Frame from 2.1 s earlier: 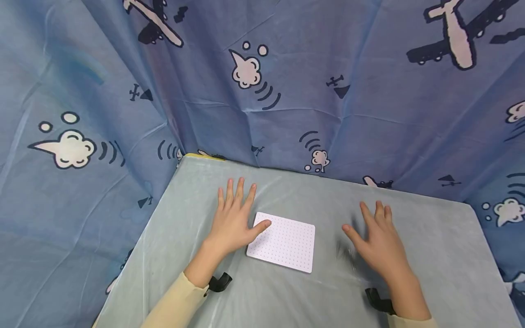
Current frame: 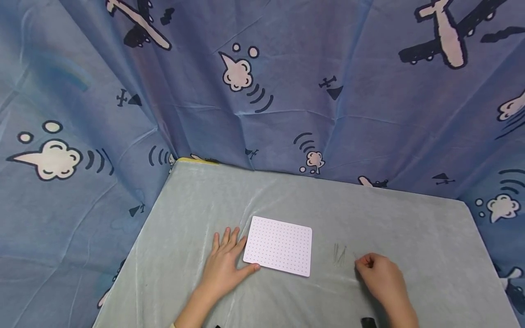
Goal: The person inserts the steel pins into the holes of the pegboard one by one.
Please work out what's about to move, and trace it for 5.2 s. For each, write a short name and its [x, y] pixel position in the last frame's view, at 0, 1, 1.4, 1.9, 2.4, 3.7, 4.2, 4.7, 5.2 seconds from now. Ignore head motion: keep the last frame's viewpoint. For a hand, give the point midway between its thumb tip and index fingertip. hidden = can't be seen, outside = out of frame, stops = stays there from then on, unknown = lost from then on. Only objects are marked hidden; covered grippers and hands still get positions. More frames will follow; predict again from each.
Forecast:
steel pin: hidden [353, 241] [313, 235] [294, 241] stops
right hand: [367, 264] [361, 235] [324, 232] [304, 241] [302, 245] [300, 243] [331, 243] [366, 251] [374, 260]

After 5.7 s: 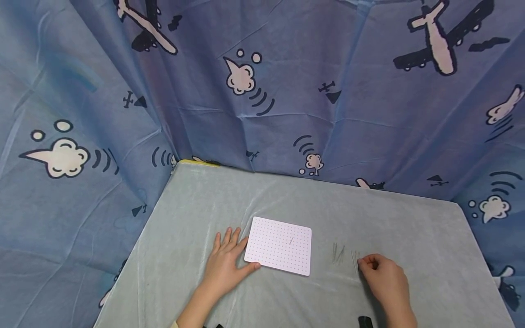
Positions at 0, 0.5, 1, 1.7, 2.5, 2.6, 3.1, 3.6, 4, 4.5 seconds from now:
steel pin: [358, 261] [357, 262] [355, 264] [358, 264] [363, 254] [362, 252] [350, 245] [333, 243] [317, 243] [306, 246]
right hand: [370, 261] [368, 261] [371, 267] [374, 263] [380, 254] [378, 252] [361, 243] [343, 242] [328, 243] [317, 247]

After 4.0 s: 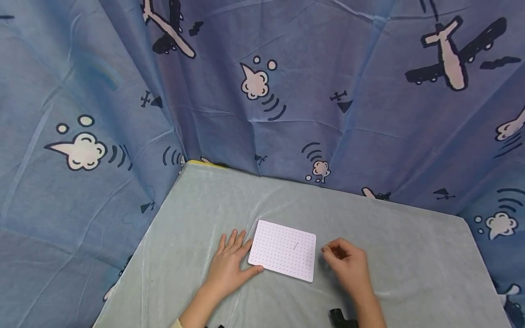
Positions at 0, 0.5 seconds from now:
steel pin: [322, 249] [311, 252]
right hand: [333, 249] [321, 253]

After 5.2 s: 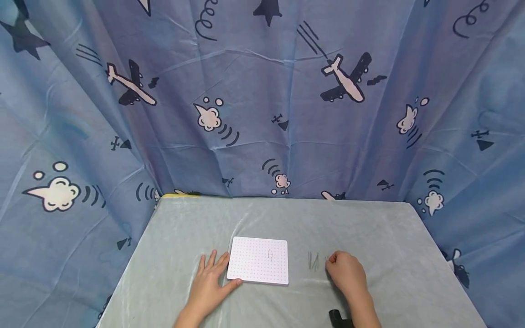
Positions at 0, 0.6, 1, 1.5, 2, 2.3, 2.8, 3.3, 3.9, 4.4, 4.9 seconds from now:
steel pin: [326, 261] [325, 263] [325, 261] [322, 255] [314, 250] [307, 249] [295, 251] [282, 254] [276, 258] stops
right hand: [338, 264] [339, 264] [339, 261] [335, 254] [325, 248] [316, 247] [304, 248] [293, 252] [286, 255] stops

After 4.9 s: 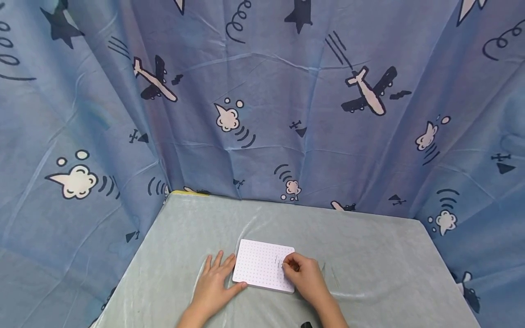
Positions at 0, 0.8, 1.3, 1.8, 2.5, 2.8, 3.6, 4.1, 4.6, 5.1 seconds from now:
steel pin: hidden hidden hidden [338, 276] [341, 281] [342, 282] [335, 268] [319, 261] [311, 264] [305, 264]
right hand: [293, 265] [319, 262] [338, 272] [348, 278] [356, 283] [357, 283] [351, 268] [331, 262] [323, 263] [317, 262]

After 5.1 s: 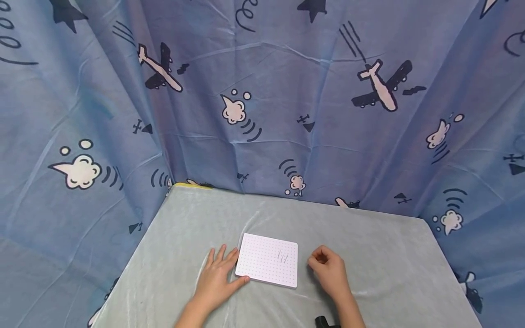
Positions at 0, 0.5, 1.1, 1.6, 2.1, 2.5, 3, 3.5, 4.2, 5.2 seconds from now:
steel pin: [308, 261] [294, 259] [291, 259] stops
right hand: [320, 258] [306, 257] [302, 257] [300, 261] [299, 261] [301, 261] [329, 255] [343, 265] [339, 270] [339, 265]

